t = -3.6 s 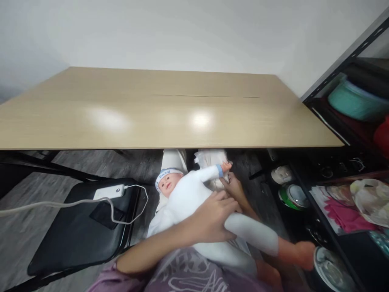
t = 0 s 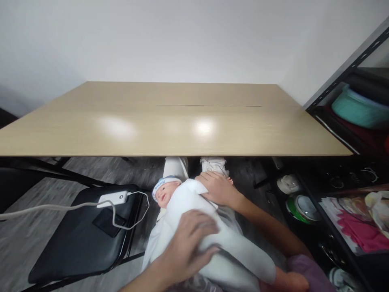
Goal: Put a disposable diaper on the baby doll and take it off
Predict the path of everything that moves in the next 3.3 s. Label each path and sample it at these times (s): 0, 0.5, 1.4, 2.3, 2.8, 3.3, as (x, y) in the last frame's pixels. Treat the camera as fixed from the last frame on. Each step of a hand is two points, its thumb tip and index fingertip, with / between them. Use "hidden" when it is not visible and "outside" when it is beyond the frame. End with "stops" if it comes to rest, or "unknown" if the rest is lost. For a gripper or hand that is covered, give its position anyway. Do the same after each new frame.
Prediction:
baby doll in white outfit: (198, 217) (203, 207) (201, 145) (198, 112) (198, 104) (198, 103)
left hand: (209, 245)/(214, 232) (173, 208)/(162, 192) (175, 140)/(167, 138) (179, 107)/(170, 103) (174, 103)/(168, 100) (173, 103)/(168, 98)
right hand: (201, 189)/(198, 185) (225, 179)/(220, 165) (224, 138)/(228, 136) (217, 108)/(219, 105) (215, 102)/(219, 98) (219, 100)/(220, 97)

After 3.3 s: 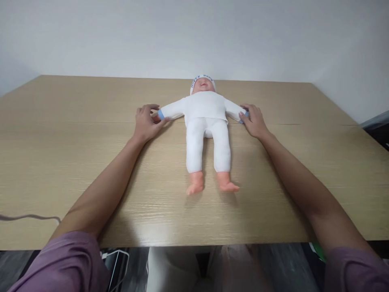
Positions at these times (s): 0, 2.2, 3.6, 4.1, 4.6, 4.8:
left hand: (167, 118)/(160, 109) (153, 113)/(156, 115) (142, 117)/(147, 122) (137, 139)/(144, 145) outside outside
right hand: (239, 114)/(239, 107) (254, 117)/(249, 114) (261, 117)/(256, 118) (262, 138)/(258, 139) (279, 271)/(284, 286) (279, 283)/outside

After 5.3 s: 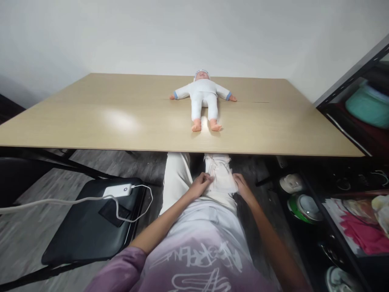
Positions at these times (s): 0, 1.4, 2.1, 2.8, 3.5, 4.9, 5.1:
white disposable diaper: (220, 174) (210, 163) (209, 162) (210, 162) (210, 164) (208, 153) (207, 154)
left hand: (213, 179)/(211, 180) (208, 179)/(203, 166) (208, 176)/(201, 167) (206, 176)/(200, 168) (205, 176)/(198, 168) (179, 137)/(177, 134) (171, 140)/(172, 137)
right hand: (234, 176)/(232, 177) (218, 175)/(223, 163) (233, 145)/(235, 140) (238, 132)/(241, 139) (196, 150)/(197, 137) stops

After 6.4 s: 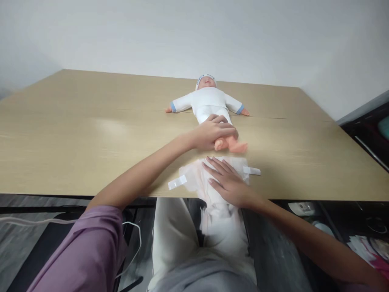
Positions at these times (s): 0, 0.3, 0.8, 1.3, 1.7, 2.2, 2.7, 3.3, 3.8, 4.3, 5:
baby doll in white outfit: (210, 106) (208, 95) (212, 97) (210, 98) (207, 97) (208, 106) (208, 105) (208, 105) (208, 105) (209, 123) (209, 123)
white disposable diaper: (216, 188) (214, 178) (208, 141) (208, 139) (208, 140) (208, 139) (208, 139) (208, 139) (208, 139) (208, 136) (206, 118)
left hand: (224, 142)/(235, 140) (241, 111)/(241, 98) (237, 90)/(232, 78) (235, 96)/(233, 84) (234, 113)/(234, 100) (198, 146)/(202, 132) (185, 149)/(199, 138) (186, 145)/(199, 141) (201, 158)/(198, 141) (198, 134)/(197, 137) (200, 98)/(199, 103)
right hand: (210, 180)/(201, 165) (203, 149)/(197, 140) (199, 117)/(199, 114) (213, 118)/(213, 118) (222, 125)/(224, 111) (231, 139)/(223, 137) (232, 144)/(221, 142) (233, 143)/(221, 143) (236, 138)/(223, 141) (221, 139)/(219, 141) (216, 105)/(214, 108)

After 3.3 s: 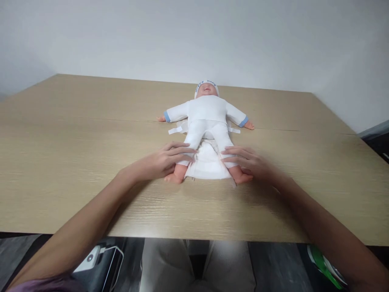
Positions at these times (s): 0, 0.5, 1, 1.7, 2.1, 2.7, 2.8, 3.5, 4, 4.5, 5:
baby doll in white outfit: (207, 120) (208, 121) (208, 143) stops
white disposable diaper: (207, 157) (207, 157) (207, 154) (206, 130) (207, 146) stops
left hand: (182, 166)/(197, 162) (199, 185)/(195, 162) (195, 156)/(194, 157) (199, 109)/(198, 114) (199, 123)/(196, 132) (196, 122)/(197, 131) (195, 121)/(197, 130) (184, 126)/(187, 132) (179, 131)/(179, 128) (183, 147)/(186, 140) (182, 141)/(177, 142)
right hand: (238, 163)/(223, 163) (241, 160)/(225, 162) (223, 159)/(221, 160) (218, 117)/(215, 119) (225, 134)/(224, 134) (225, 147)/(214, 130) stops

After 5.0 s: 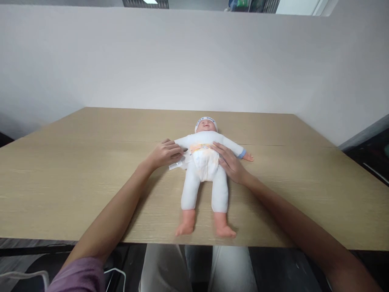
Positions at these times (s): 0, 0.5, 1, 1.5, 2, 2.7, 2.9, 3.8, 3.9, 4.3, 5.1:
left hand: (184, 156)/(180, 158) (183, 163)/(185, 154) (184, 162)/(186, 162) (181, 161)/(183, 161) (179, 155)/(178, 165) (221, 155)/(220, 150) (225, 158)/(220, 149) (224, 161)/(220, 148) (225, 161)/(220, 148) (223, 161)/(222, 137) (192, 148)/(188, 141)
right hand: (220, 160)/(211, 147) (220, 160)/(211, 147) (220, 160)/(211, 147) (220, 160)/(211, 147) (220, 160)/(211, 147) (229, 161)/(231, 161) (228, 163)/(234, 163) (232, 151)/(239, 160) (233, 148)/(239, 157) (214, 145)/(220, 153) (220, 165)/(215, 148)

